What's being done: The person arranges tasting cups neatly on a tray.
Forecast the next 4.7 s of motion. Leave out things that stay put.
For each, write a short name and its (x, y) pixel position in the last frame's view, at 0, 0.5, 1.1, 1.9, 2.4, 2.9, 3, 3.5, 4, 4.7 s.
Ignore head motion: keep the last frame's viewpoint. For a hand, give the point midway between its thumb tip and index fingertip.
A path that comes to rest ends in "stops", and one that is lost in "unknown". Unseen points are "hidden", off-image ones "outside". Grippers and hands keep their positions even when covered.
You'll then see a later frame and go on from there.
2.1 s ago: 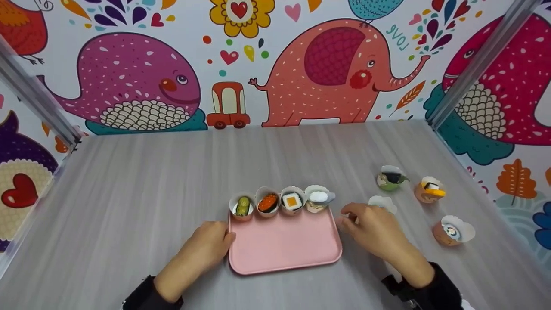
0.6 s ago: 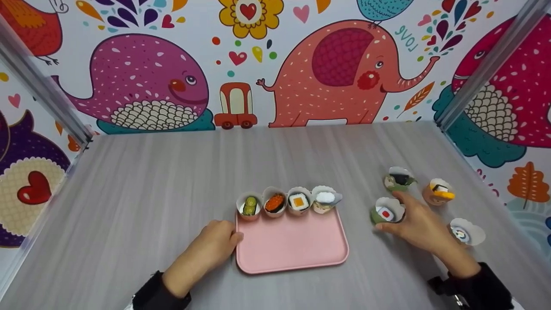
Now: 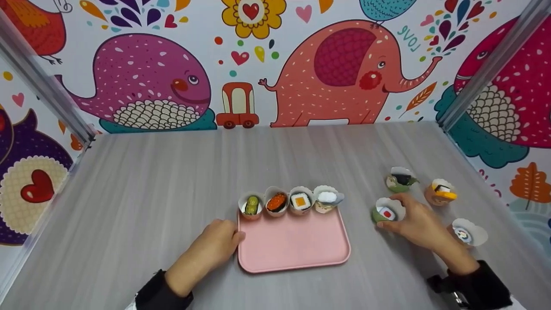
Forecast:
green paper cup with red-centered square sushi: (387, 212) (386, 210) (381, 204) (329, 206) (294, 222) (268, 237) (265, 239) (252, 246) stops
right hand: (383, 216) (383, 213) (375, 206) (324, 210) (289, 225) (267, 241) (263, 244) (252, 252) (249, 246) (286, 218)

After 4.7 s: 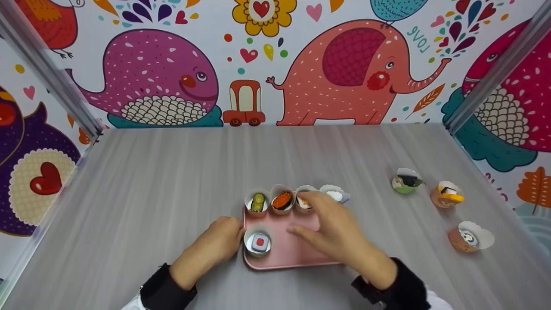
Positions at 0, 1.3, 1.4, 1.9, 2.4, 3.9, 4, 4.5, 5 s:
orange paper cup with round sushi roll: (471, 238) (471, 238) (471, 238) (471, 238) (466, 237) (414, 219) (407, 217) (378, 210) (337, 215)
right hand: (293, 216) (443, 223) (446, 227) (453, 240) (456, 240) (403, 223) (398, 221) (368, 212) (330, 218)

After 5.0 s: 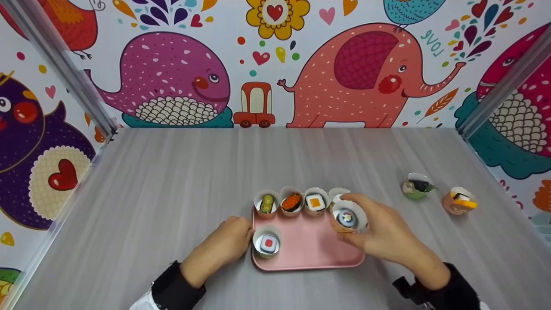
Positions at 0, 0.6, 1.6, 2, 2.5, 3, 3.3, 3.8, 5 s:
orange paper cup with round sushi roll: (348, 218) (308, 233) (297, 240) stops
right hand: (340, 221) (304, 239) (289, 244) (295, 236) (345, 218) (402, 206) (439, 197) (454, 198) (451, 199)

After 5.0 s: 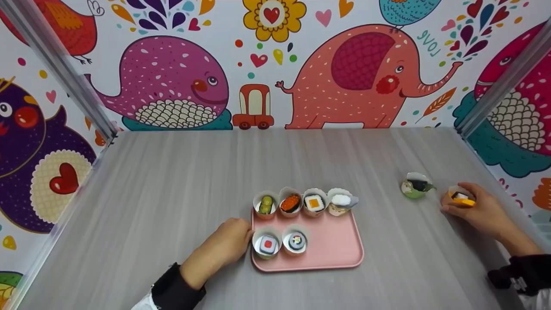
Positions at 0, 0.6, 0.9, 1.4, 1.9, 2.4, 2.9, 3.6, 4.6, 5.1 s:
orange paper cup with yellow egg sushi: (458, 199) (462, 197) (465, 196) (458, 194) (432, 199) (399, 212) (367, 221) (333, 234) (324, 241) (324, 241)
right hand: (450, 198) (455, 197) (456, 195) (446, 193) (419, 200) (387, 212) (356, 222) (323, 234) (316, 246) (334, 240)

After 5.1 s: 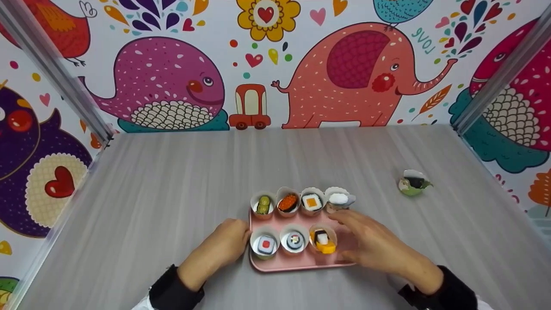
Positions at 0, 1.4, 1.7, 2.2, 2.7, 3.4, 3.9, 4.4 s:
green paper cup with black seaweed sushi: (413, 183) (413, 183) (413, 183) (413, 181) (414, 182) (417, 184) (404, 192) (381, 205)
right hand: (332, 239) (410, 182) (412, 180) (410, 182) (410, 185) (411, 187) (397, 196) (374, 209)

